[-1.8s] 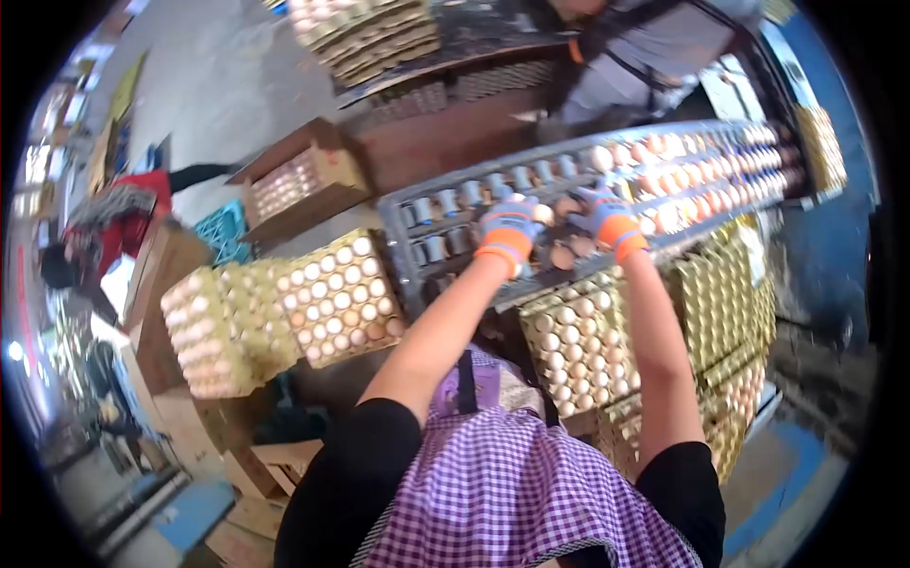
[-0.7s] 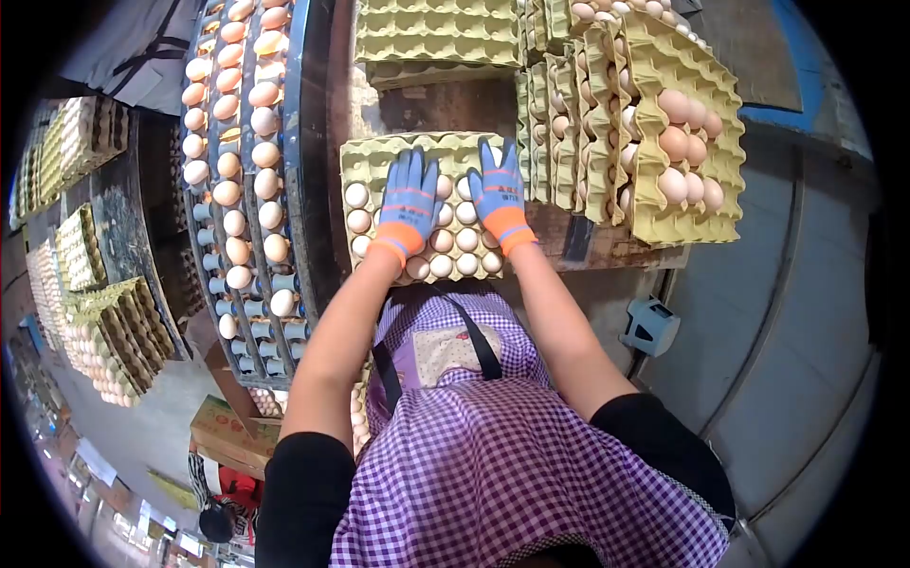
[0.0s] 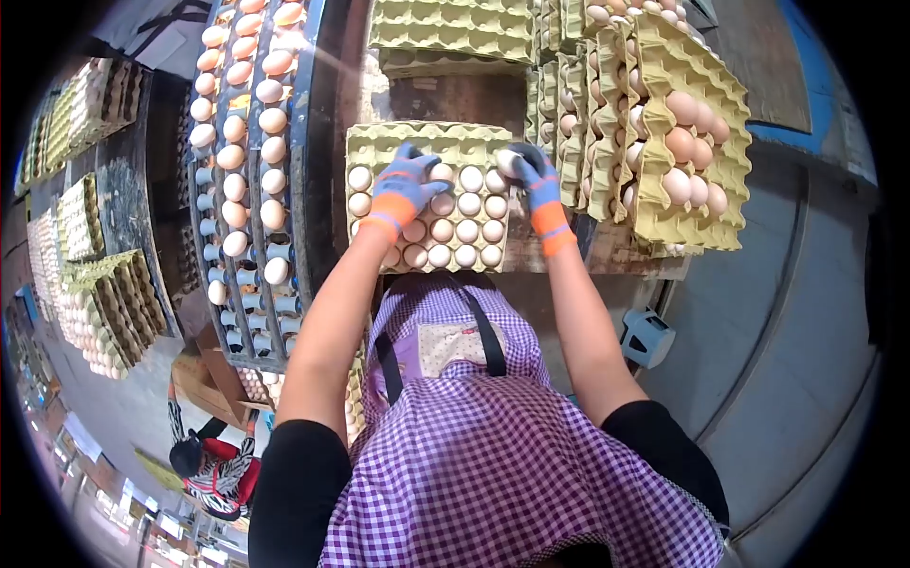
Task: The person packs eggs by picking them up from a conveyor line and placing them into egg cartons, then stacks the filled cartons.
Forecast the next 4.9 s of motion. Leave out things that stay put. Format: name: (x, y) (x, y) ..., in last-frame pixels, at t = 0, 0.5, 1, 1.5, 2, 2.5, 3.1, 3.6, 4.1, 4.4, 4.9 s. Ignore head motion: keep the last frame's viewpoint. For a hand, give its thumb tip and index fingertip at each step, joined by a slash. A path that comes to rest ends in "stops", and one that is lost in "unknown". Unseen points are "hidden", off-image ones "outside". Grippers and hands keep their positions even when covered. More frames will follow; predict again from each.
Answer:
white egg: (508, 163) (498, 175) (288, 256) (262, 261) hidden hidden hidden hidden hidden hidden hidden
pale egg: (441, 176) (363, 225) (293, 277) (246, 336) hidden hidden hidden hidden hidden hidden hidden
white egg: hidden hidden hidden hidden (469, 179) (473, 182) (484, 210) (494, 207) (376, 241) hidden hidden
pale egg: hidden hidden hidden hidden (353, 209) (391, 205) (421, 236) (363, 276) (309, 316) (275, 323) hidden
left hand: (442, 184)/(437, 160) (445, 208)/(449, 196) (295, 290)/(280, 281) (254, 330)/(222, 326) (390, 252)/(384, 221) (388, 207)/(387, 188) (413, 249)/(413, 221) (442, 229)/(443, 224) (318, 321)/(299, 306) (274, 323)/(260, 320) (291, 333)/(268, 334)
right hand: (510, 162)/(512, 146) (498, 187)/(505, 159) (296, 274)/(282, 239) (243, 256)/(234, 237) (472, 187)/(475, 160) (482, 176)/(473, 172) (490, 214)/(485, 200) (496, 219)/(496, 197) (370, 272)/(361, 236) (284, 273)/(259, 253) (266, 268)/(232, 257)

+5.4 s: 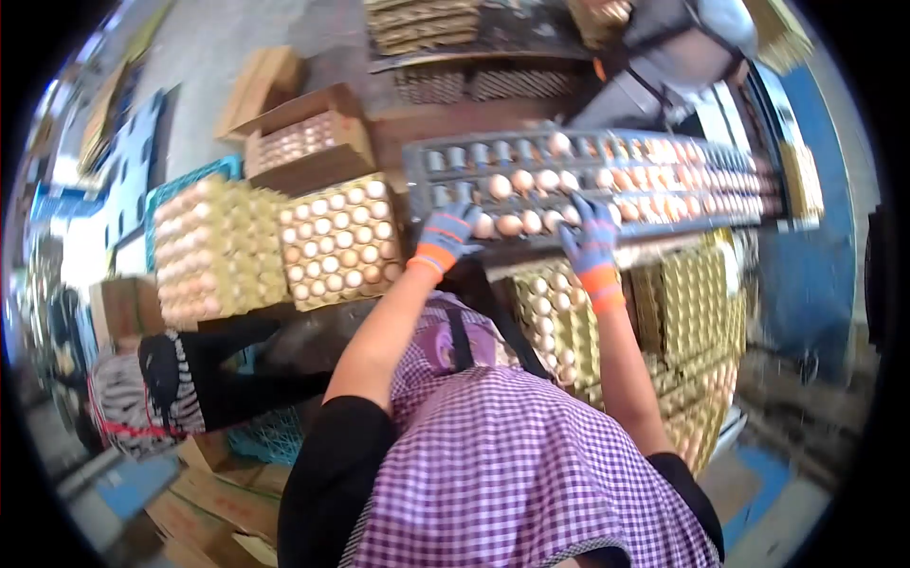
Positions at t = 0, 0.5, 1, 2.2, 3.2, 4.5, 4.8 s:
left hand: (482, 243)/(476, 211) (534, 284)/(549, 260) (563, 286)/(557, 253) (530, 292)/(528, 281) (419, 205)/(411, 184) (555, 282)/(563, 275) (534, 306)/(548, 305)
right hand: (560, 228)/(575, 189) (638, 292)/(642, 288) (585, 269)/(592, 260) (571, 278)/(587, 275) (478, 232)/(476, 220) (586, 392)/(582, 384) (550, 354)/(560, 348)

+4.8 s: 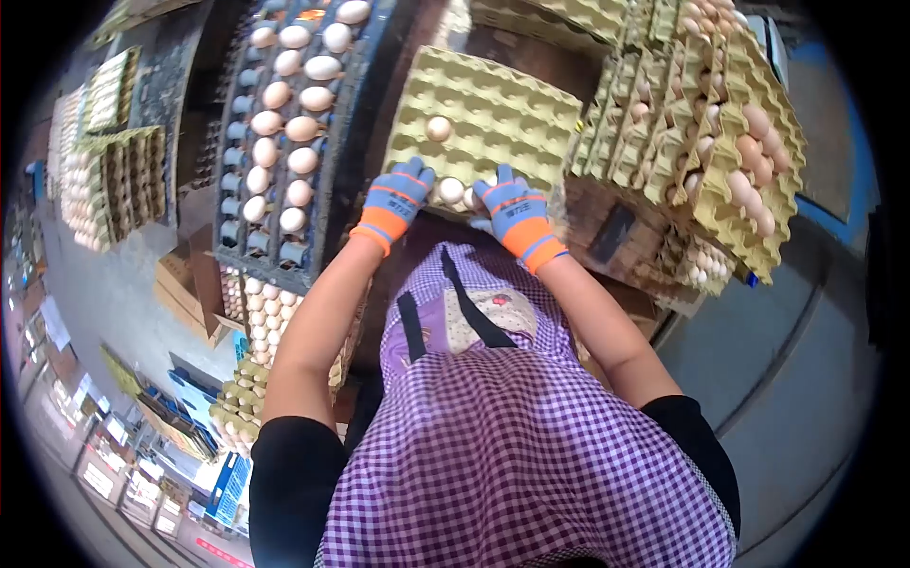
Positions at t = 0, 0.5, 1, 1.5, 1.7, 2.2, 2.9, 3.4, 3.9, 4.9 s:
speckled brown egg: (438, 129) (438, 129) (438, 129) (438, 129) (438, 129) (438, 129) (438, 129) (438, 129) (438, 129) (814, 165)
white egg: (405, 183) (434, 196) (365, 210) (292, 228) (263, 258) (229, 191) hidden hidden hidden hidden
pale egg: (537, 193) (499, 183) (399, 130) (180, 151) (185, 166) (225, 174) hidden hidden hidden hidden
pale egg: hidden hidden hidden hidden hidden (502, 206) (502, 206) (478, 196) (253, 205) hidden
pale egg: hidden hidden hidden hidden hidden hidden (515, 209) (518, 202) (229, 190) hidden
left hand: (419, 194)/(425, 177) (438, 204)/(449, 184) (466, 160)/(449, 131) (294, 262)/(284, 241) (267, 279)/(251, 269) (231, 204)/(219, 202) (428, 221)/(426, 188) (481, 212)/(475, 181) (256, 207)/(233, 199) (386, 190)/(340, 134)
right hand: (484, 213)/(485, 195) (493, 197)/(505, 172) (396, 127)/(391, 112) (174, 147)/(175, 153) (182, 173)/(180, 148) (227, 179)/(224, 152) (505, 185)/(516, 155) (522, 206)/(521, 179) (252, 205)/(242, 184) (826, 192)/(842, 161)

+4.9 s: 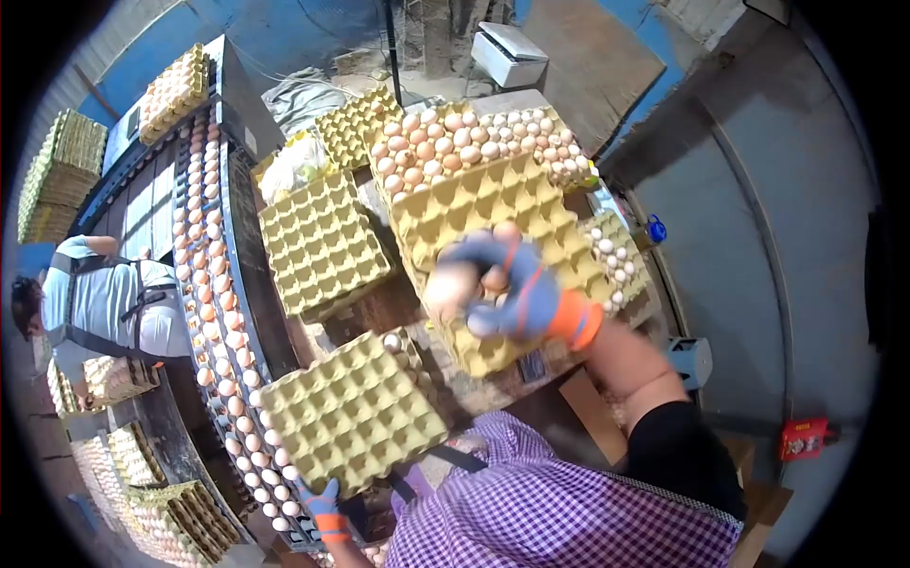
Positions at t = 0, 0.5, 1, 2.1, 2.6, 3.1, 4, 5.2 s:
green pulp egg tray: (353, 415) (284, 381) (250, 318) (290, 248) (305, 267) stops
speckled brown egg: (449, 288) (448, 107) hidden hidden hidden hidden hidden hidden
left hand: (337, 479)/(298, 464) (299, 461)/(256, 459) (296, 404)/(252, 406) (338, 492)/(328, 478) (370, 444)/(356, 453) (389, 433)/(387, 438) outside unknown
right hand: (457, 309)/(448, 259) (444, 109)/(440, 97) (332, 292)/(284, 250) (327, 293)/(299, 273) (329, 364)/(319, 339) (336, 376)/(328, 360) outside unknown

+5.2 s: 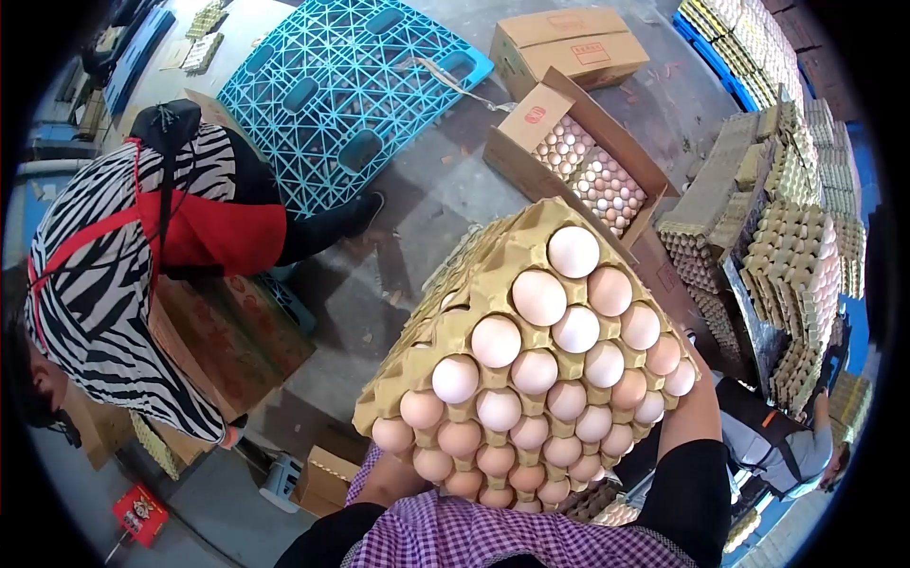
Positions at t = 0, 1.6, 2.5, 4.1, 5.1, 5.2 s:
tall stack of filled egg trays: hidden (523, 550) outside outside stops

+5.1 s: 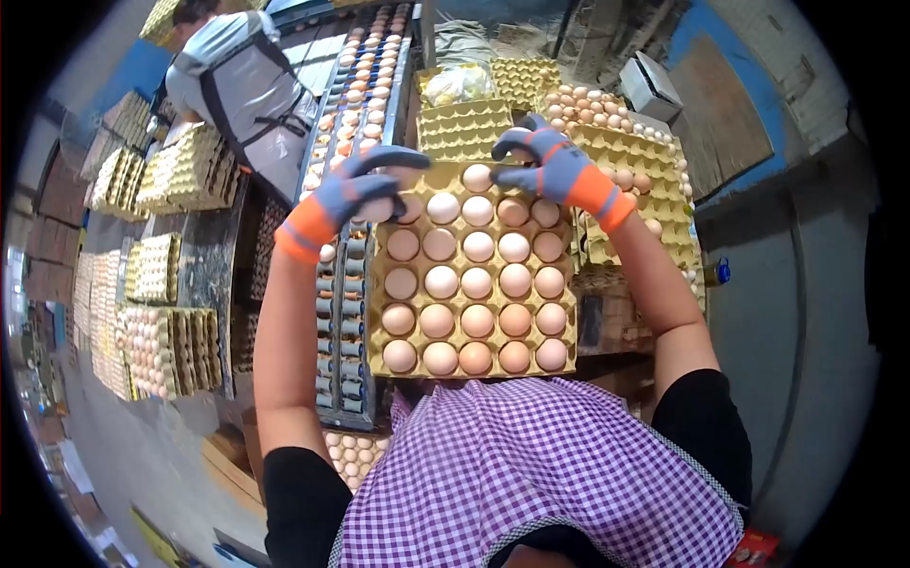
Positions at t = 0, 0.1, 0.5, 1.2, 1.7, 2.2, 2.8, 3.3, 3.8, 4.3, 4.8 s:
pinkish egg: (375, 207) (376, 212) (379, 229) (312, 346) hidden hidden hidden hidden hidden hidden hidden
cream egg: (478, 177) (473, 177) (430, 166) (319, 281) hidden hidden hidden hidden hidden hidden hidden
pinkish egg: hidden hidden hidden hidden (385, 213) hidden hidden (381, 267) (339, 344) (343, 335) hidden
left hand: (399, 178)/(423, 162) (445, 213)/(432, 179) (373, 248)/(371, 218) (322, 355)/(295, 338) (349, 256)/(321, 204) (431, 202)/(429, 183) (485, 215)/(481, 201) (375, 298)/(365, 276) (344, 352)/(327, 346) (360, 355)/(330, 344) (414, 245)/(395, 178)
right hand: (504, 178)/(500, 149) (488, 188)/(487, 157) (445, 177)/(427, 148) (319, 291)/(302, 274) (387, 108)/(379, 97) (530, 212)/(508, 181) (512, 198)/(484, 168) (497, 208)/(482, 179) (339, 307)/(325, 306) (339, 293)/(321, 286) (494, 200)/(495, 149)

